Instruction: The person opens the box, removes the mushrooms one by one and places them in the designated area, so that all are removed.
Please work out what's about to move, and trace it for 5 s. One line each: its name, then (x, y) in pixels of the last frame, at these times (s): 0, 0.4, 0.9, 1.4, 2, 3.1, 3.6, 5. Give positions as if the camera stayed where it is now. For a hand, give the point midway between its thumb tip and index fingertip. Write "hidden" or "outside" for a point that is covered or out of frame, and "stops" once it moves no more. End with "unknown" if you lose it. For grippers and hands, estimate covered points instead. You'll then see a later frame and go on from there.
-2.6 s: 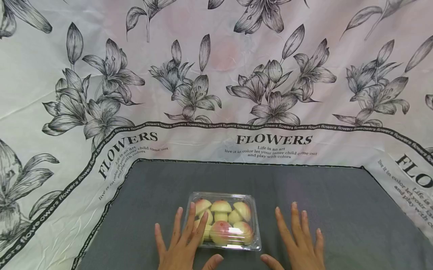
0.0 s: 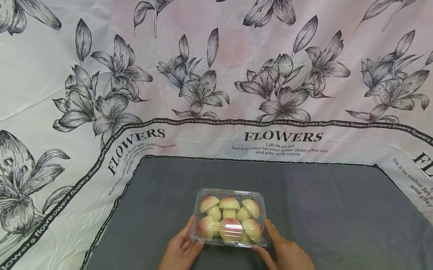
clear plastic clamshell box: (230, 218) (229, 217) (231, 217) (230, 216) (232, 216) (232, 208) (233, 206) (232, 203)
right hand: (261, 232) (262, 231) (267, 233) (267, 231) (276, 222) (270, 176) (266, 165) (264, 172)

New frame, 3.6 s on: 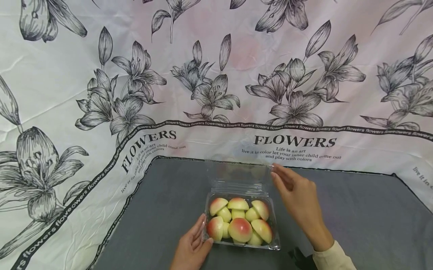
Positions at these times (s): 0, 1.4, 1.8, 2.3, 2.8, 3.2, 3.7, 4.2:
right hand: (276, 169) (273, 176) (272, 176) (269, 180) (269, 183) (270, 184) (270, 186) (274, 183)

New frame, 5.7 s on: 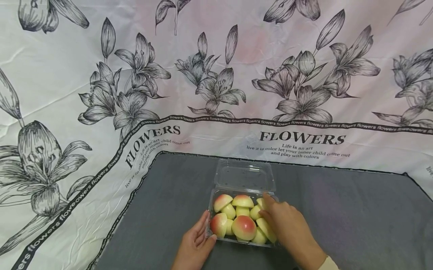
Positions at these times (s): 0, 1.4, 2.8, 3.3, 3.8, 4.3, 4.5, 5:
yellow mushroom with red cap: (262, 206) (269, 204) (287, 201) (293, 194) (294, 193) (289, 194) stops
right hand: (264, 204) (274, 194) (296, 192) (303, 186) (303, 184) (297, 185) (296, 185) (294, 187)

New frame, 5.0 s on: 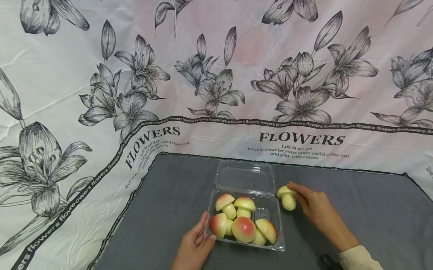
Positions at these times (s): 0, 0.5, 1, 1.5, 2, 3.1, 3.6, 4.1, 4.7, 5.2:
yellow mushroom with red cap: (265, 232) (265, 232) (265, 232) (265, 232) (265, 232) (263, 231) (262, 231) (261, 230) (263, 224) (265, 222)
right hand: (293, 188) (295, 191) (298, 193) (296, 194) (277, 206) (264, 230) (262, 229) (263, 227) (267, 219) (274, 218)

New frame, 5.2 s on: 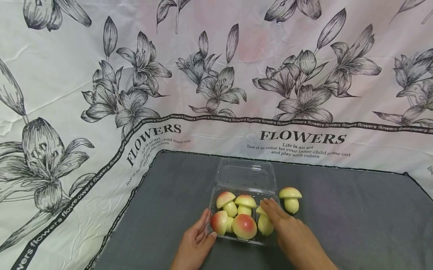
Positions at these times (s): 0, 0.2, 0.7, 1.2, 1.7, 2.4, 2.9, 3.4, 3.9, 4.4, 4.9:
yellow mushroom with red cap: (265, 220) (267, 218) (271, 213) (279, 207) (292, 203) (307, 201) (314, 200) (314, 197) (313, 196) (313, 198) (312, 200)
right hand: (275, 216) (277, 215) (281, 208) (286, 200) (299, 195) (314, 193) (322, 191) (321, 187) (321, 187) (320, 188) (317, 192)

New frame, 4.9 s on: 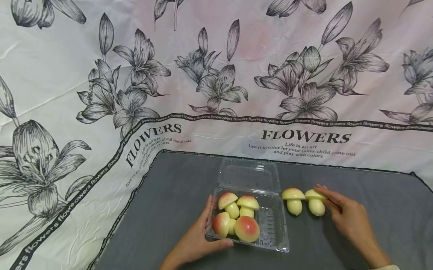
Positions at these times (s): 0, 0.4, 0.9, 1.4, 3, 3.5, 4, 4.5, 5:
yellow mushroom with red cap: (247, 229) (247, 229) (247, 229) (247, 229) (249, 230) (249, 230) (251, 230) (254, 227) (265, 221)
right hand: (321, 193) (323, 194) (324, 197) (323, 195) (254, 228) (254, 232) (261, 229) (266, 219) (276, 211)

